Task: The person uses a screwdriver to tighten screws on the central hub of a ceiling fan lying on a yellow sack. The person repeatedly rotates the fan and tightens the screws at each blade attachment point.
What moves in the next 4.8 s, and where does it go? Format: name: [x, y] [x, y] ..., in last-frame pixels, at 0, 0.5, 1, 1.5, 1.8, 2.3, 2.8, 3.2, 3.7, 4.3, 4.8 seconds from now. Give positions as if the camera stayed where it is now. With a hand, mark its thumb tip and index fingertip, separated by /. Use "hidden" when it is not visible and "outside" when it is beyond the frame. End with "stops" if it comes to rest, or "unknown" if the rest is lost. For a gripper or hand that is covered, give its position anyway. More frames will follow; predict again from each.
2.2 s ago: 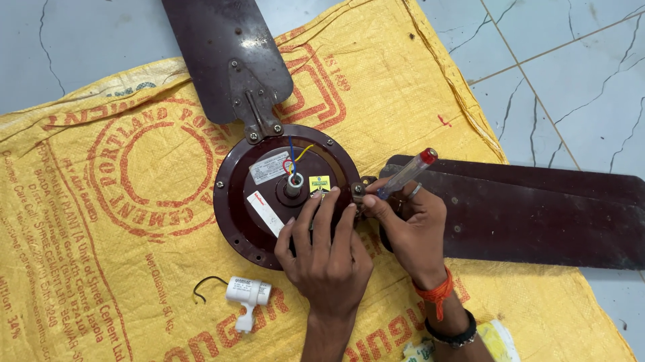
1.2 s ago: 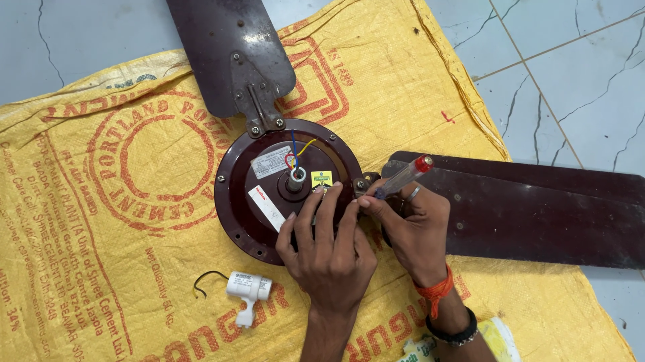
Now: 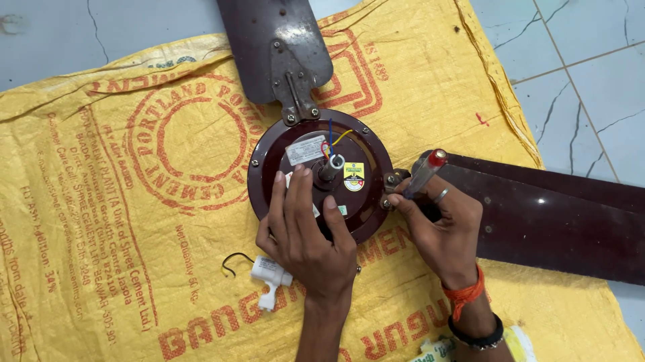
maroon ceiling fan motor with two blades: [321, 181] [324, 186] [335, 185] [335, 182] [337, 181] [337, 181] [335, 182] [337, 182] [330, 170] [331, 171] [335, 172]
separate maroon fan blade: [539, 219] [539, 219] [539, 219] [539, 219] [539, 219] [558, 229] [557, 229] [553, 227] [546, 238] [535, 243] [534, 241]
clear screwdriver with red cap: [420, 177] [448, 199] [478, 190] [506, 200] [429, 196] [418, 198] [429, 193] [438, 197] [424, 209] [409, 217] [412, 215]
left hand: [326, 196]/[306, 172] [316, 209]/[299, 188] [344, 215]/[348, 199] [406, 226]/[387, 213] [393, 218]/[387, 212] [388, 217]/[385, 211] [386, 213]/[384, 210] [394, 222]/[393, 197] [393, 214]/[386, 184] [393, 221]/[388, 184] [378, 212]/[380, 195]
right hand: [393, 195]/[401, 186] [405, 185]/[412, 183] [430, 186]/[436, 181] [463, 168]/[468, 162] [426, 178]/[415, 160] [398, 191]/[415, 168] [419, 186]/[437, 166] [430, 193]/[445, 168] [417, 208]/[426, 180] [411, 220]/[410, 187] [411, 212]/[412, 179]

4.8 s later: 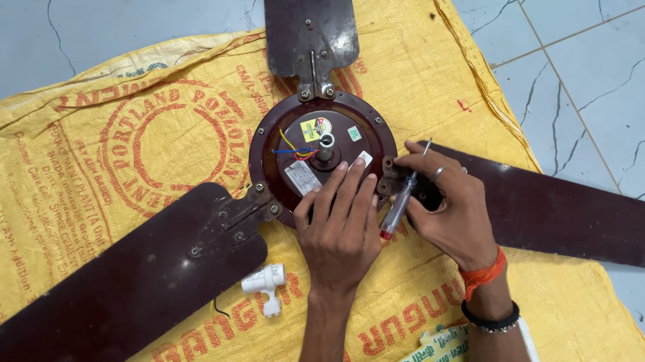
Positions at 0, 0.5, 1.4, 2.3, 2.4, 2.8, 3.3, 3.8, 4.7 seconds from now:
maroon ceiling fan motor with two blades: [322, 161] [320, 159] [319, 163] [306, 163] stops
separate maroon fan blade: [524, 209] [510, 206] [514, 208] [508, 195] [506, 195] [504, 196] [505, 197] [512, 200] [512, 200]
clear screwdriver with red cap: [403, 197] [392, 195] [389, 199] [388, 187] [387, 188] [385, 188] [386, 191] [396, 178] [288, 172]
left hand: [370, 198]/[370, 179] [342, 192]/[315, 157] [352, 194]/[309, 146] [357, 176]/[303, 144] [355, 175]/[304, 145] [359, 176]/[306, 147] [361, 177]/[306, 147] [343, 194]/[317, 169] [264, 210]/[255, 184]
right hand: [402, 195]/[400, 161] [398, 198]/[394, 158] [399, 201]/[389, 160] [390, 195]/[385, 162] [390, 197]/[384, 162] [387, 198]/[383, 162] [390, 200]/[383, 165] [403, 174]/[407, 139] [359, 270]/[367, 258]

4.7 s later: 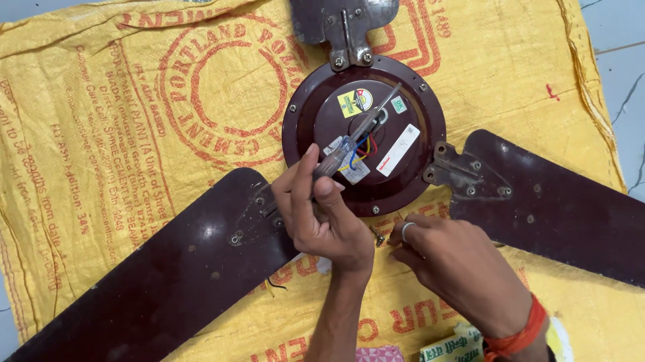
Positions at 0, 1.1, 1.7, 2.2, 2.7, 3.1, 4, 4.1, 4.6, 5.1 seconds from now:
clear screwdriver with red cap: [353, 143] [431, 152] [439, 155] [442, 153] [439, 153] [439, 152] [437, 154] [438, 154] [455, 160] [554, 146]
small metal screw: [380, 240] [453, 145] hidden hidden hidden hidden hidden hidden [450, 146] [450, 146]
left hand: [321, 180]/[314, 149] [414, 178]/[401, 165] [422, 177]/[413, 163] [424, 173]/[416, 161] [422, 171]/[417, 161] [422, 171]/[416, 159] [429, 170]/[417, 161] [430, 171]/[415, 163] [452, 178]/[437, 167] [454, 173]/[442, 158]
right hand: [397, 256]/[408, 245] [465, 153]/[467, 140] [453, 153]/[452, 145] [458, 154]/[459, 143] [457, 155]/[456, 146] [458, 154]/[457, 149] [455, 155]/[453, 147] [459, 157]/[456, 145] [470, 150]/[482, 123] [492, 141]/[504, 131]

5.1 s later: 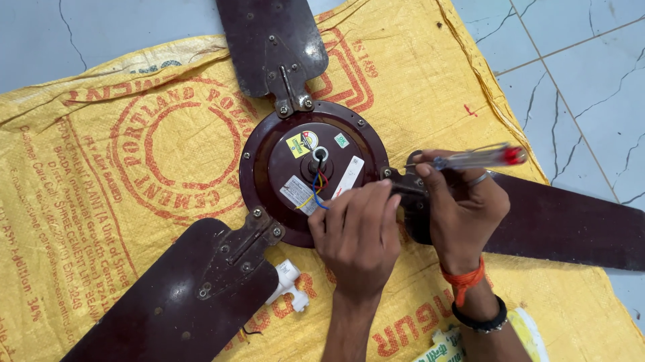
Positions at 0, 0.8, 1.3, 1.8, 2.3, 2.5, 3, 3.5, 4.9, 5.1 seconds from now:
clear screwdriver with red cap: [469, 160] [443, 148] [439, 153] [436, 163] [425, 157] [433, 155] [441, 153] [448, 149] [418, 182] [428, 175]
small metal screw: [387, 172] [387, 172] [387, 172] [386, 172] [384, 174] [385, 174] [387, 173] [384, 172] [402, 158] [403, 157]
left hand: [395, 195]/[382, 183] [392, 192]/[385, 187] [390, 191]/[385, 187] [390, 191]/[385, 186] [388, 192]/[384, 184] [388, 191]/[385, 185] [388, 191]/[386, 185] [388, 190]/[385, 184] [388, 191]/[388, 183] [405, 194]/[412, 179]
right hand: [422, 162]/[429, 153] [406, 164]/[421, 151] [402, 166]/[416, 152] [393, 170]/[400, 163] [389, 166]/[402, 164] [391, 164]/[402, 160] [398, 164]/[405, 154] [402, 161]/[411, 147] [409, 161]/[415, 151] [411, 160]/[417, 149]

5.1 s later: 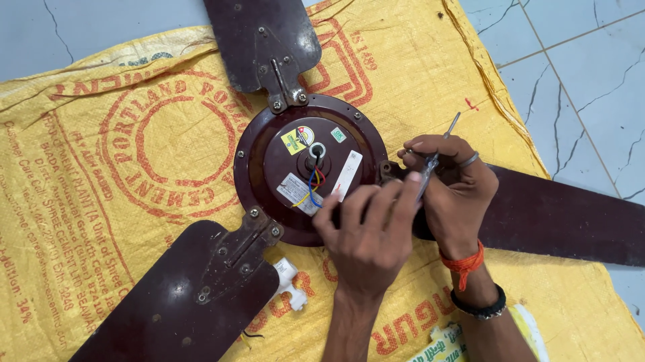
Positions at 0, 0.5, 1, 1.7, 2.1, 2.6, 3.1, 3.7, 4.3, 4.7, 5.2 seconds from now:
clear screwdriver with red cap: [428, 171] [372, 164] [370, 163] [372, 162] [378, 163] [375, 163] stops
small metal screw: [403, 152] [388, 165] [384, 162] [386, 164] hidden hidden hidden hidden hidden hidden [385, 167]
left hand: [404, 191]/[412, 175] [362, 204]/[347, 179] [363, 197]/[348, 174] [362, 196]/[350, 174] [370, 195]/[358, 171] stops
right hand: [411, 155]/[418, 144] [397, 168]/[396, 144] [391, 165]/[389, 153] [394, 167]/[396, 161] [399, 169]/[391, 158] [389, 169]/[387, 156] [385, 170]/[387, 161] [388, 166]/[391, 163] [387, 171]/[387, 159] [386, 167]/[392, 170] [396, 165]/[393, 151]

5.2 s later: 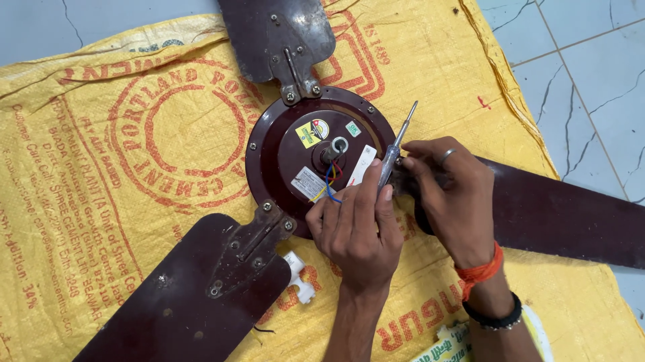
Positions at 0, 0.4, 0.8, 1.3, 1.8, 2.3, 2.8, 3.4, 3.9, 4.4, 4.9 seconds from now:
clear screwdriver with red cap: [392, 153] [395, 153] [394, 152] [397, 155] [400, 174] [476, 145] [459, 143] [469, 145] [459, 141] [446, 128] [455, 140]
left hand: [385, 183]/[372, 162] [390, 182]/[376, 159] [390, 183]/[377, 160] [394, 182]/[380, 161] [412, 189]/[388, 175] [395, 180]/[398, 172] [394, 183]/[395, 174] [393, 183]/[395, 174] [395, 180]/[394, 174] [392, 178]/[392, 175] [391, 175]/[392, 169]
right hand: [412, 159]/[409, 145] [405, 161]/[403, 153] [404, 163]/[409, 149] [402, 160]/[406, 154] [406, 168]/[399, 151] [439, 148]/[468, 124] [426, 152]/[444, 124] [421, 148]/[514, 117] [444, 140]/[500, 111] [424, 133]/[485, 98] [436, 148]/[510, 115]

